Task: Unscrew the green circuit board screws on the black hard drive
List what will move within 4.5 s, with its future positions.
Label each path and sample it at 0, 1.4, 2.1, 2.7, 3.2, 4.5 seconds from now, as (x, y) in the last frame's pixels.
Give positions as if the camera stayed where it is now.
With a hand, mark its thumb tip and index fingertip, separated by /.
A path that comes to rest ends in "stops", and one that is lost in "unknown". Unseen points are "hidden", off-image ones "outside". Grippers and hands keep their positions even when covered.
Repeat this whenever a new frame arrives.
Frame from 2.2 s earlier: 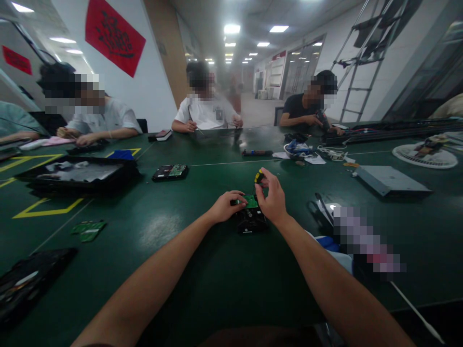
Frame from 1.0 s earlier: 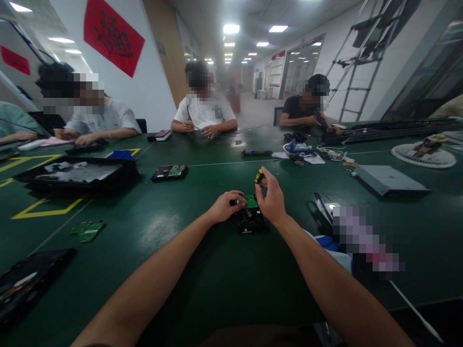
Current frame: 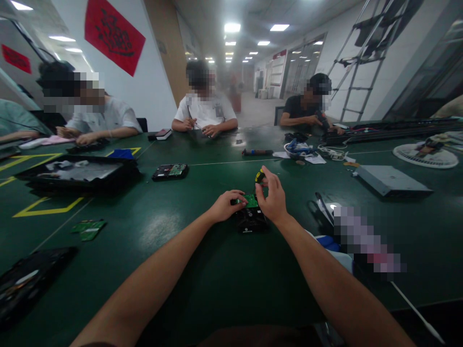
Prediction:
left hand: (245, 204)/(248, 202) (244, 205)/(248, 202) (244, 204)/(246, 193) (245, 205)/(246, 197) stops

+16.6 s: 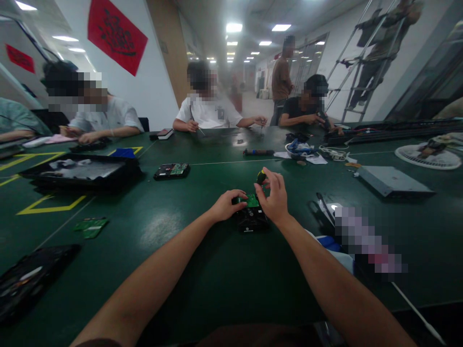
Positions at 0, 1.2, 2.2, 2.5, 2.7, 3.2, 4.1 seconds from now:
left hand: (246, 205)/(247, 199) (246, 204)/(247, 195) (242, 194)/(247, 195) (242, 195)/(247, 194) (242, 194)/(246, 194) (243, 194)/(247, 194) (243, 210)/(248, 197)
right hand: (259, 185)/(264, 167) (256, 186)/(262, 170) (274, 193)/(270, 188) (266, 194)/(264, 187) (266, 194)/(264, 192) (267, 194)/(268, 196) (263, 196)/(264, 196)

